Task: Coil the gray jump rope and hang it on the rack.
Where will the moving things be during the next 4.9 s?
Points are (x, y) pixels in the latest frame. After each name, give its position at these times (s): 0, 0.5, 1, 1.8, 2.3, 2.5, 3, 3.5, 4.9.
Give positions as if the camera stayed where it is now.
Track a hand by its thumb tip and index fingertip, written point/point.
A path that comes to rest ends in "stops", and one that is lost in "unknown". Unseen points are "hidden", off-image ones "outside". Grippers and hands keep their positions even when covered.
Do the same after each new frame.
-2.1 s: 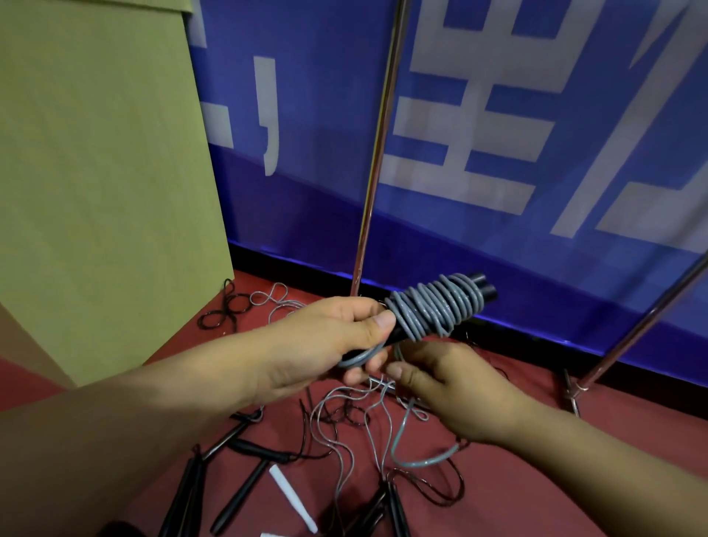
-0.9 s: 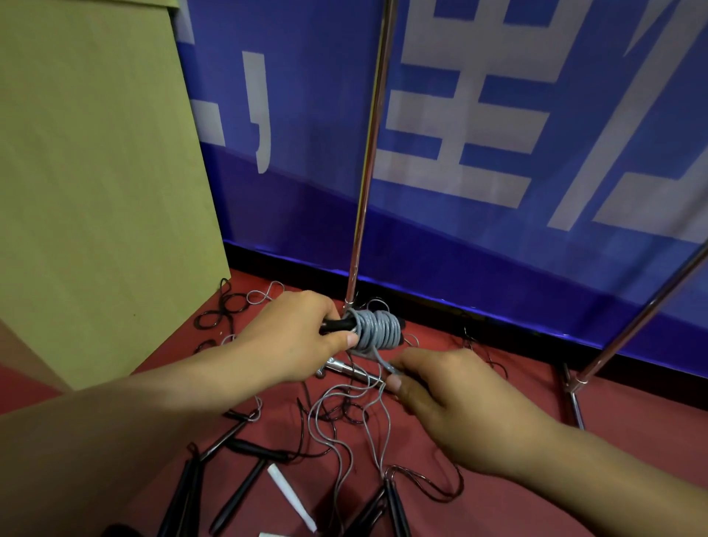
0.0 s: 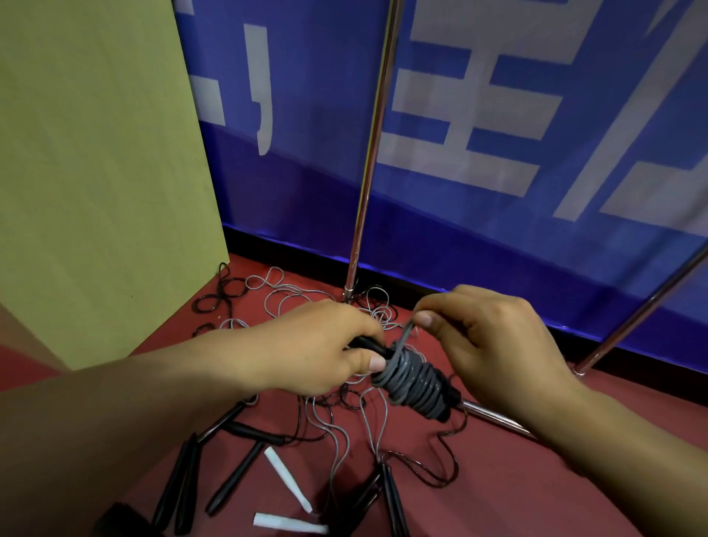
gray jump rope with black handles: (412, 381) (431, 422) (470, 374) (409, 279) (405, 297) (398, 311) (380, 374) (385, 395) (349, 370)
left hand: (386, 357)/(383, 352) (400, 403)/(403, 393) (417, 360)/(411, 371) (372, 287)/(374, 306) (373, 299)/(364, 310) (373, 307)/(358, 313) (375, 357)/(368, 347) (391, 334)/(400, 342) (400, 304)/(395, 323)
right hand: (422, 310)/(412, 313) (405, 331)/(405, 330) (407, 323)/(413, 335) (387, 337)/(379, 354) (376, 353)/(384, 384) (377, 354)/(395, 383) (390, 350)/(390, 358) (403, 313)/(405, 336) (410, 304)/(397, 303)

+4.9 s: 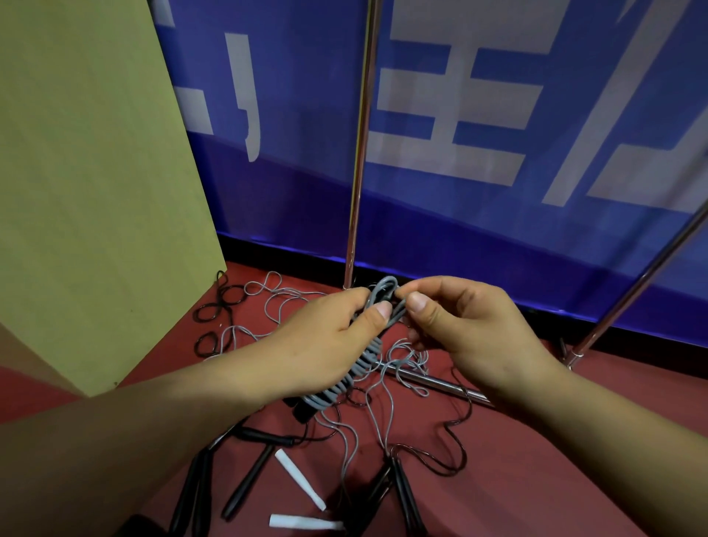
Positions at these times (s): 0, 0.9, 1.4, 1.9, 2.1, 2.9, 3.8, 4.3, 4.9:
gray jump rope with black handles: (352, 365) (381, 327) (383, 332) (370, 373) (366, 375) (353, 370) (388, 348) (522, 184) outside
left hand: (396, 299)/(394, 317) (392, 311)/(372, 327) (403, 317)/(378, 329) (420, 326)/(392, 340) (410, 324)/(385, 345) (412, 298)/(395, 349) (426, 274)/(386, 323) (560, 113)/(536, 171) outside
right hand: (406, 298)/(394, 298) (411, 296)/(396, 308) (411, 307)/(417, 313) (416, 300)/(434, 314) (408, 300)/(428, 316) (410, 297)/(411, 315) (441, 269)/(431, 280) (601, 109)/(588, 118) outside

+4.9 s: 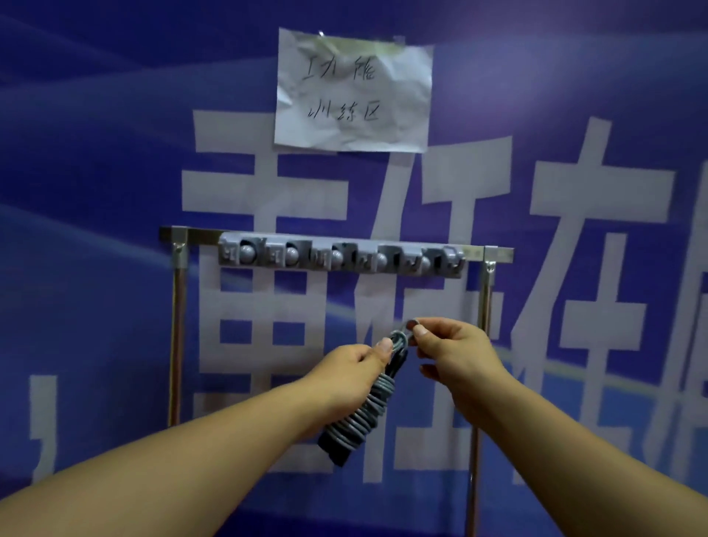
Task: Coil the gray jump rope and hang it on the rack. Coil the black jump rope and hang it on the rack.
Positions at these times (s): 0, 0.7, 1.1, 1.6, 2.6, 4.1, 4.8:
gray jump rope with black handles: (366, 406) (447, 333) (446, 334) (459, 321) stops
left hand: (392, 335)/(388, 374) (456, 264)/(466, 296) (442, 324)/(445, 325) (321, 512)/outside outside outside outside
right hand: (416, 327)/(405, 326) (470, 260)/(461, 255) (470, 319)/(466, 312) (361, 486)/(359, 522) outside outside outside

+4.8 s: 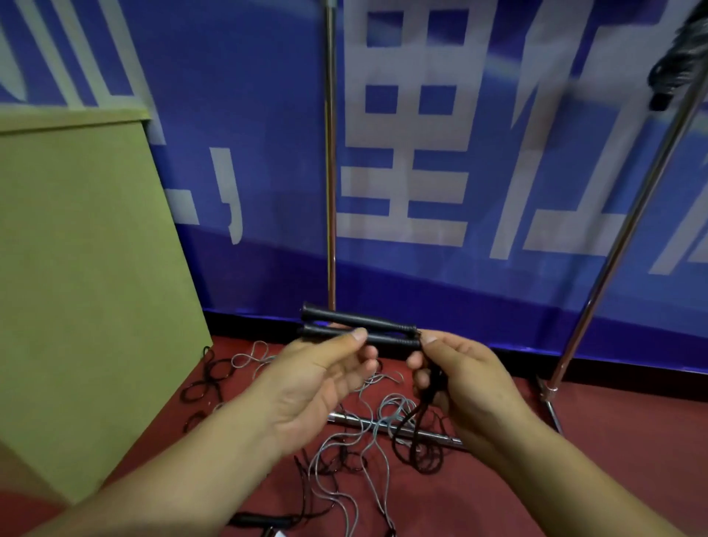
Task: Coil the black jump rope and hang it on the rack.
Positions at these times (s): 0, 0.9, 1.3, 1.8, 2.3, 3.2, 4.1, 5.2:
black jump rope: (371, 331) (339, 333) (291, 322) (372, 380) (359, 388) (354, 393) (387, 422) (340, 366)
left hand: (368, 338)/(373, 333) (351, 320)/(363, 320) (307, 322)/(309, 328) (371, 402)/(358, 415) (364, 404)/(345, 422) (348, 411)/(347, 421) (391, 457)/(398, 467) (348, 384)/(352, 391)
right hand: (422, 338)/(401, 341) (389, 364)/(372, 391) (405, 359)/(417, 414) (392, 330)/(383, 371) (389, 346)/(388, 379) (417, 390)/(425, 394) (403, 337)/(415, 369) (368, 407)/(380, 412)

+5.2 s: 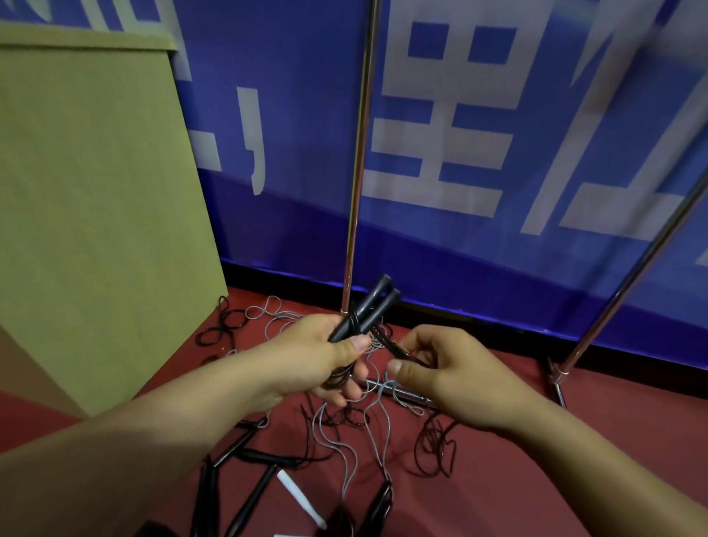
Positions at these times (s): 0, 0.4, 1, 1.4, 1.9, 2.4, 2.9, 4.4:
black jump rope: (361, 318) (362, 336) (374, 346) (380, 385) (392, 399) (439, 426) (429, 371) (375, 313)
left hand: (368, 336)/(371, 345) (364, 357)/(365, 364) (371, 362)/(363, 369) (388, 405)/(384, 398) (383, 419)/(381, 418) (413, 457)/(419, 445) (427, 410)/(426, 402) (378, 331)/(377, 335)
right hand: (387, 361)/(398, 367) (394, 349)/(399, 360) (385, 389)/(393, 397) (386, 361)/(392, 359) (385, 364)/(403, 356) (390, 370)/(406, 368) (394, 316)/(412, 350) (385, 331)/(388, 361)

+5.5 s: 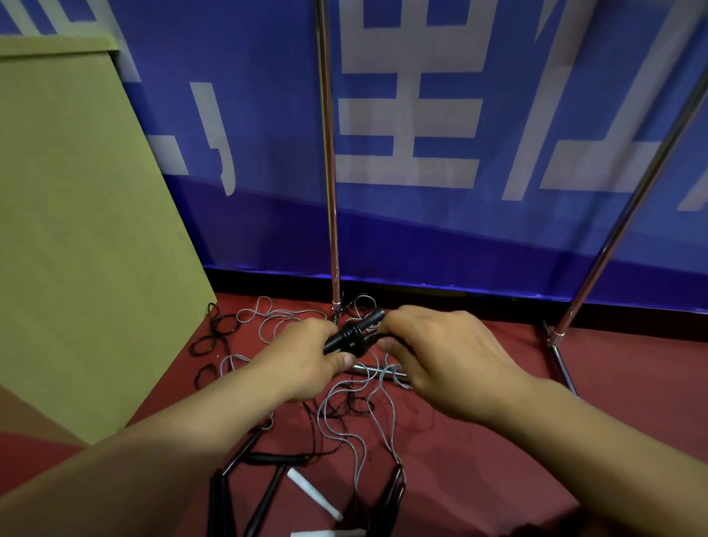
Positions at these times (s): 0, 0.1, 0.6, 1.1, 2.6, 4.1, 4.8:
black jump rope: (354, 335) (359, 345) (413, 359) (427, 353) (332, 284) (391, 374) (388, 356)
left hand: (352, 355)/(341, 356) (357, 364)/(344, 363) (398, 381)/(378, 371) (412, 382)/(398, 377) (336, 298)/(323, 310) (377, 394)/(366, 390) (369, 390)/(373, 379)
right hand: (379, 339)/(378, 338) (382, 338)/(379, 340) (395, 308)/(399, 309) (402, 312)/(410, 308) (371, 345)/(375, 346) (386, 330)/(395, 320) (393, 331)/(394, 334)

